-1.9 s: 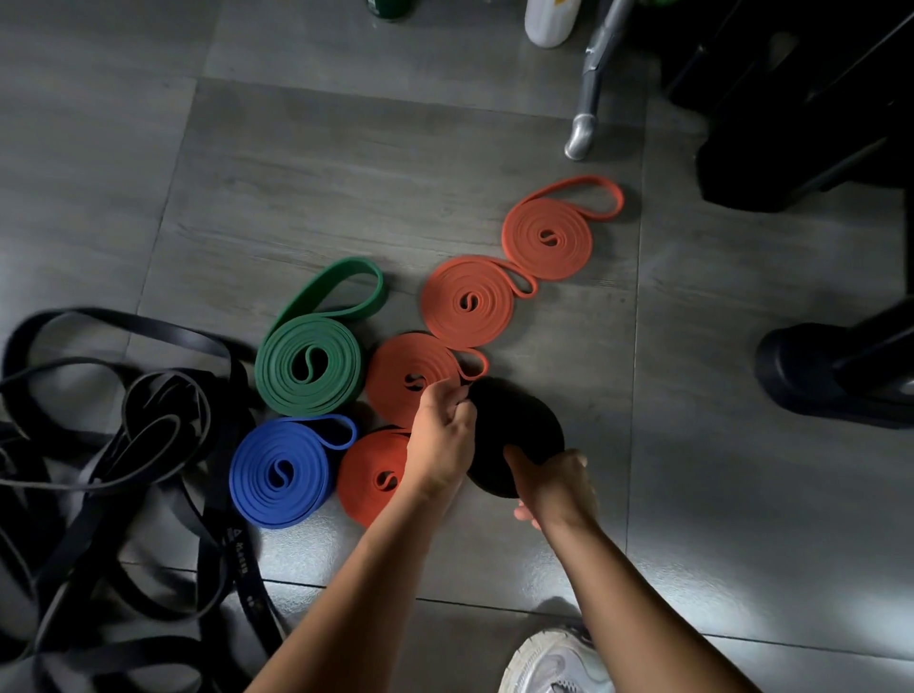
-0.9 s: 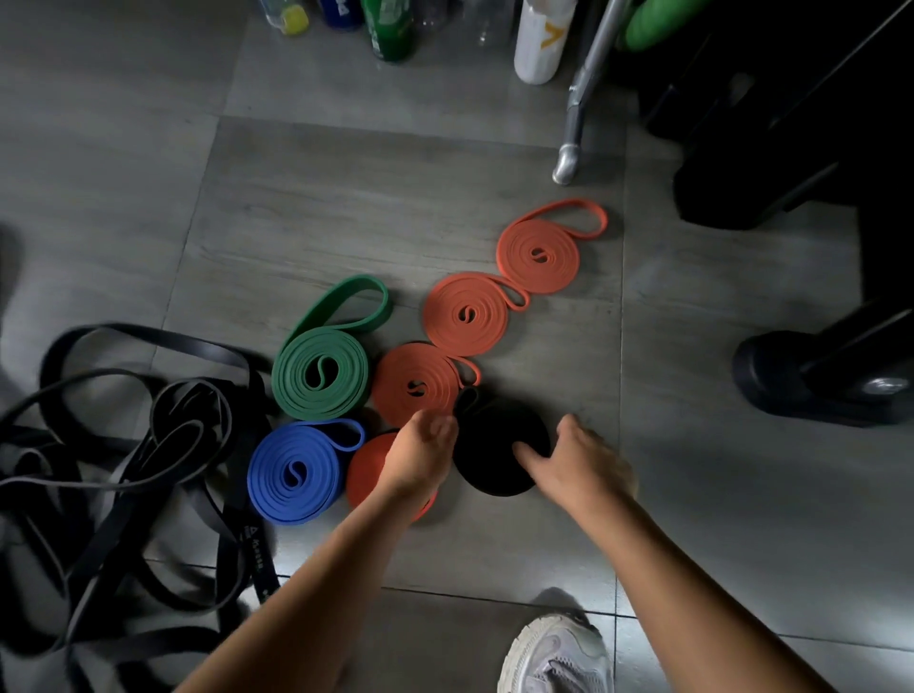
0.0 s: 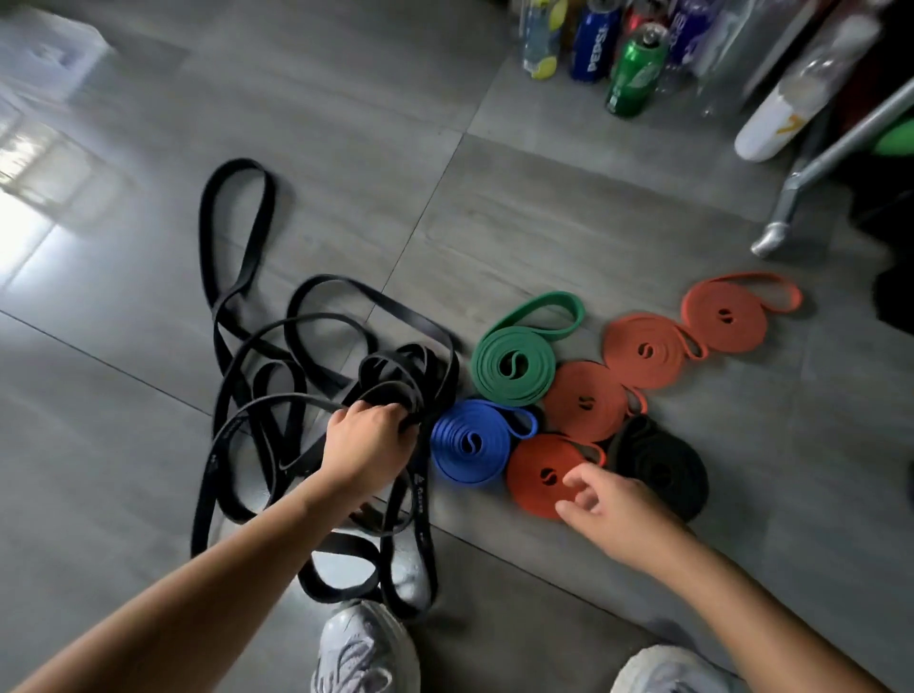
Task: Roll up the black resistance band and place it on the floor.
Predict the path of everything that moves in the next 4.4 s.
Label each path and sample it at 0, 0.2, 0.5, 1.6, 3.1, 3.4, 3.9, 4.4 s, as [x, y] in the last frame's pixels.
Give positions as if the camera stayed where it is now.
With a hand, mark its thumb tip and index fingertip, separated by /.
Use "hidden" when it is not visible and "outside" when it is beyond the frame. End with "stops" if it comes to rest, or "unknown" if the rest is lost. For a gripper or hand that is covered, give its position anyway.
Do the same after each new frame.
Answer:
black resistance band: [336, 421] [307, 518] hidden hidden hidden hidden hidden hidden
left hand: [415, 416]/[400, 418] [489, 488]/[473, 461] unknown
right hand: [553, 499]/[558, 481] [610, 523]/[615, 504] unknown

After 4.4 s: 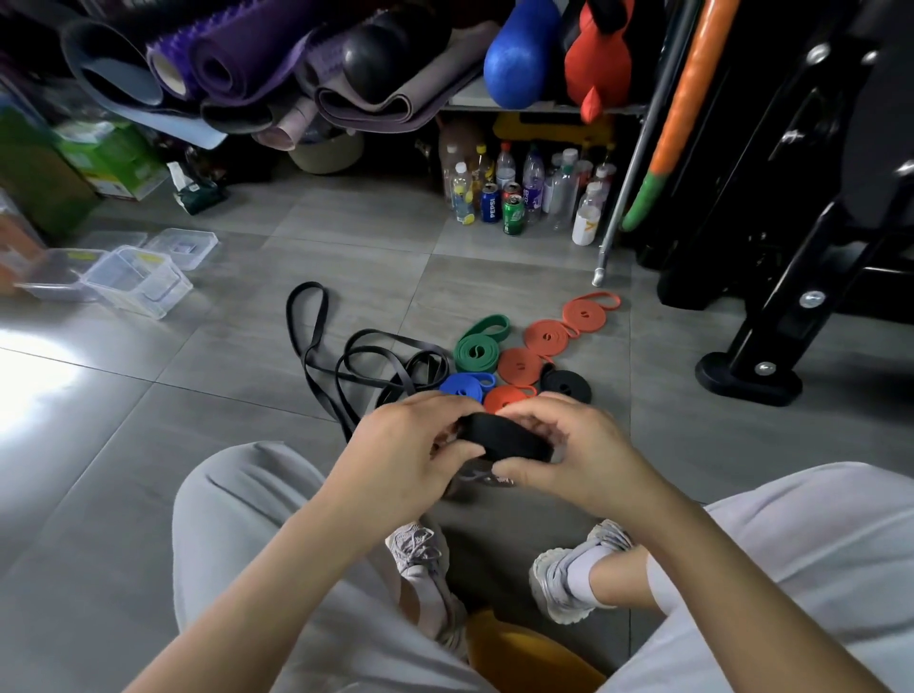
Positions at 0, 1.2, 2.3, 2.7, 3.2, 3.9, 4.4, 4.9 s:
black resistance band: [503, 437] [494, 429] [502, 328] [468, 269] [492, 271] [536, 129] [531, 100] [538, 282]
left hand: [483, 443]/[490, 407] [501, 440]/[509, 394] [505, 326]/[512, 302] [461, 275]/[467, 239] [474, 273]/[482, 253] [513, 126]/[531, 71] [508, 102]/[513, 68] [541, 283]/[544, 254]
right hand: [492, 465]/[490, 424] [501, 448]/[485, 426] [500, 354]/[499, 335] [483, 360]/[485, 306] [502, 301]/[504, 263] [558, 206]/[560, 151] [557, 145]/[554, 98] [545, 319]/[545, 277]

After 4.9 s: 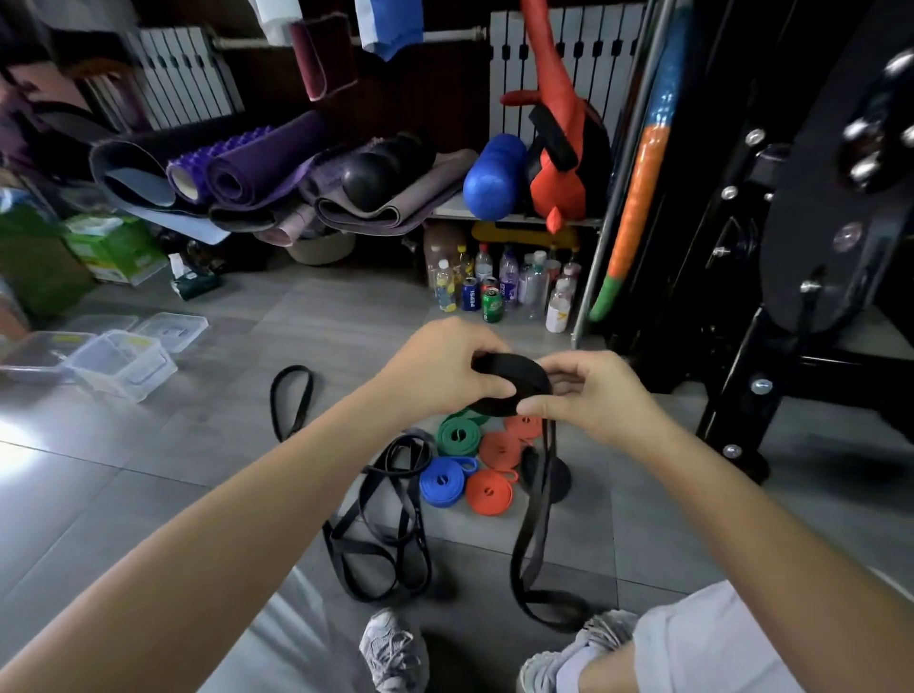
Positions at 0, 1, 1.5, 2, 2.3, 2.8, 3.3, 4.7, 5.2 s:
black resistance band: [510, 383] [500, 413] [494, 400] [512, 453] [516, 417] [528, 437] [510, 390] [511, 441] [507, 455]
left hand: [512, 384]/[515, 358] [492, 423]/[490, 391] [501, 408]/[503, 376] [502, 436]/[551, 395] [495, 405]/[519, 353] [508, 445]/[567, 388] [491, 382]/[507, 323] [496, 423]/[546, 363] [492, 455]/[505, 405]
right hand: [517, 414]/[516, 379] [503, 430]/[499, 412] [519, 437]/[516, 399] [516, 451]/[509, 429] [533, 448]/[535, 407] [524, 439]/[526, 412] [539, 437]/[536, 389] [512, 435]/[507, 403] [511, 450]/[506, 431]

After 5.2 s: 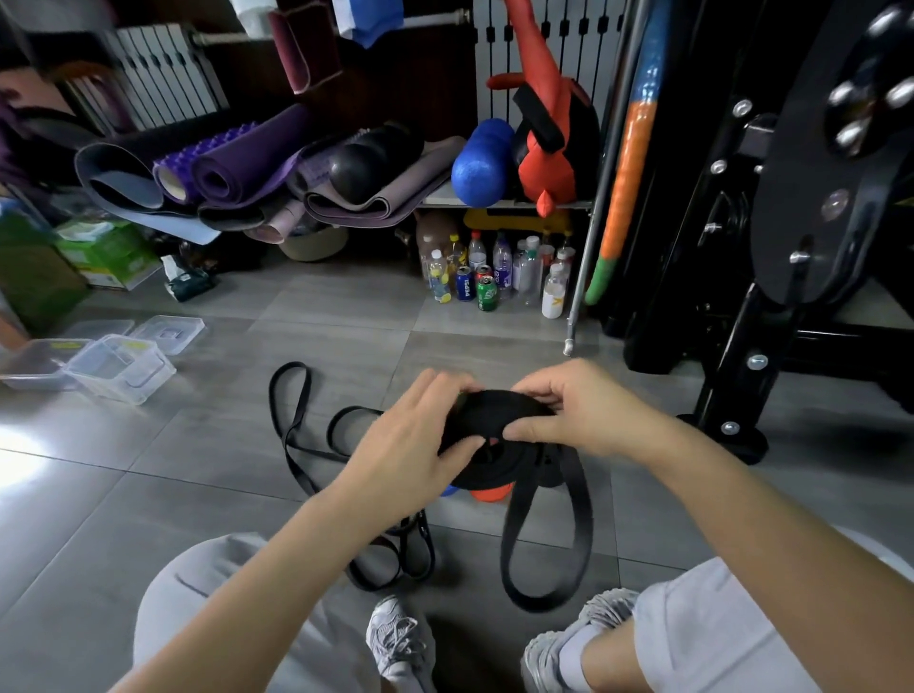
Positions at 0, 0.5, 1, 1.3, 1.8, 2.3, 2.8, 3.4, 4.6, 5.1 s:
black resistance band: [494, 437] [485, 413] [499, 449] [489, 431] [487, 432] [429, 423] [386, 438] [426, 444] [464, 449] [446, 413]
left hand: [480, 438]/[489, 387] [463, 406]/[476, 352] [478, 450]/[513, 391] [471, 424]/[493, 373] [471, 440]/[482, 382] [419, 416]/[426, 359] [381, 432]/[390, 379] [413, 443]/[436, 396] [452, 439]/[473, 378] [437, 401]/[419, 348]
right hand: [498, 433]/[493, 413] [509, 430]/[505, 401] [494, 452]/[488, 428] [491, 429]/[486, 402] [498, 437]/[501, 416] [542, 452]/[543, 443] [564, 427]/[532, 430] [503, 425]/[501, 396] [477, 434]/[485, 384] [476, 420]/[483, 365]

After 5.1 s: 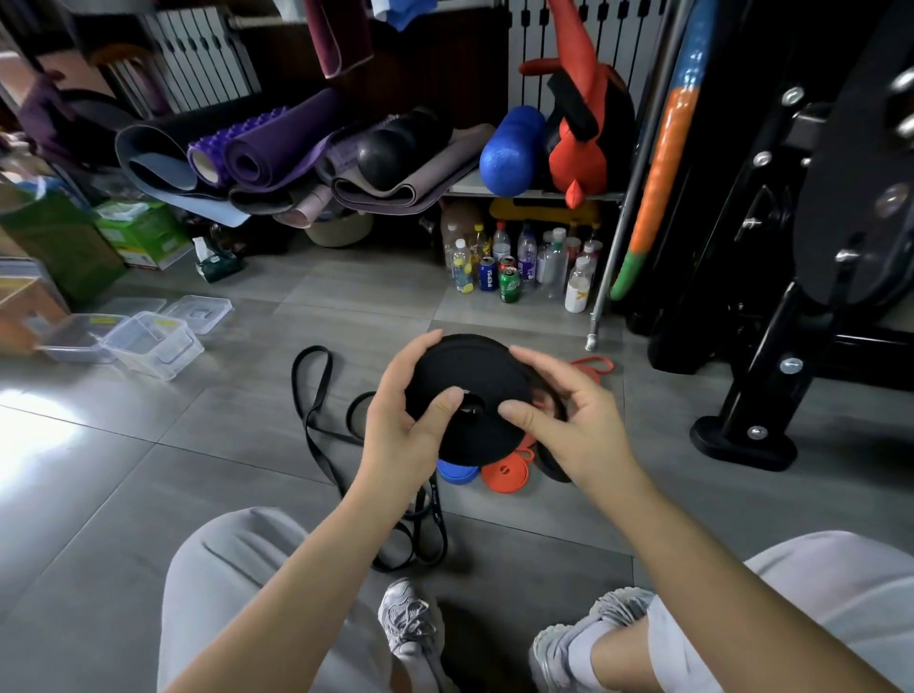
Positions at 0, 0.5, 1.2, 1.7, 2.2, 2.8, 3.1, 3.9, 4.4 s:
black resistance band: [470, 399] [492, 423] [505, 391] [568, 340] [573, 447] [595, 428] [587, 432] [591, 422] [591, 422]
left hand: [460, 387]/[444, 333] [484, 413]/[500, 351] [494, 380]/[482, 327] [548, 331]/[538, 300] [558, 442]/[553, 439] [551, 470]/[541, 461] [549, 466]/[540, 460] [465, 455]/[462, 464] [443, 448]/[445, 442]
right hand: [498, 408]/[508, 353] [501, 408]/[521, 369] [513, 399]/[542, 350] [565, 338]/[599, 315] [579, 448]/[601, 443] [599, 427]/[618, 422] [591, 430]/[610, 424] [505, 448]/[512, 430] [480, 455]/[483, 432]

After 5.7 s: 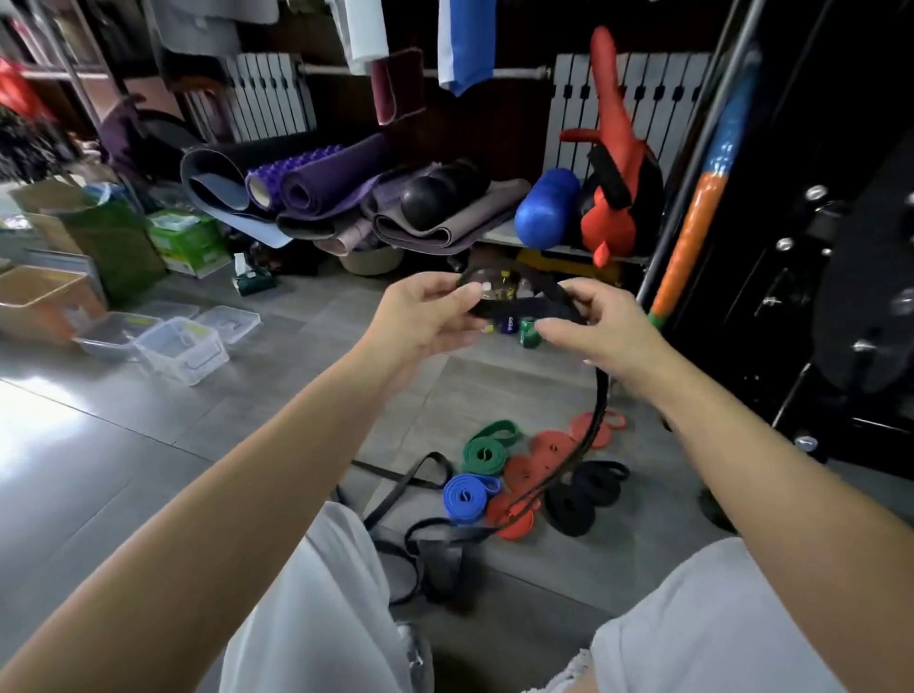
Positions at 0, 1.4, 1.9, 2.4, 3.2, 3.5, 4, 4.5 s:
black resistance band: [520, 297] [534, 470] [527, 453] [530, 483] [528, 515] [532, 530] [532, 491] [530, 497]
left hand: [477, 289]/[477, 286] [529, 486]/[526, 445] [527, 459]/[530, 442] [517, 483]/[529, 459] [521, 516]/[538, 478] [528, 525]/[534, 502] [521, 500]/[528, 485] [526, 497]/[539, 475]
right hand: [531, 333]/[535, 309] [527, 485]/[531, 478] [528, 480]/[530, 457] [522, 494]/[523, 477] [531, 527]/[532, 521] [532, 547]/[527, 533] [535, 515]/[537, 485] [530, 520]/[526, 495]

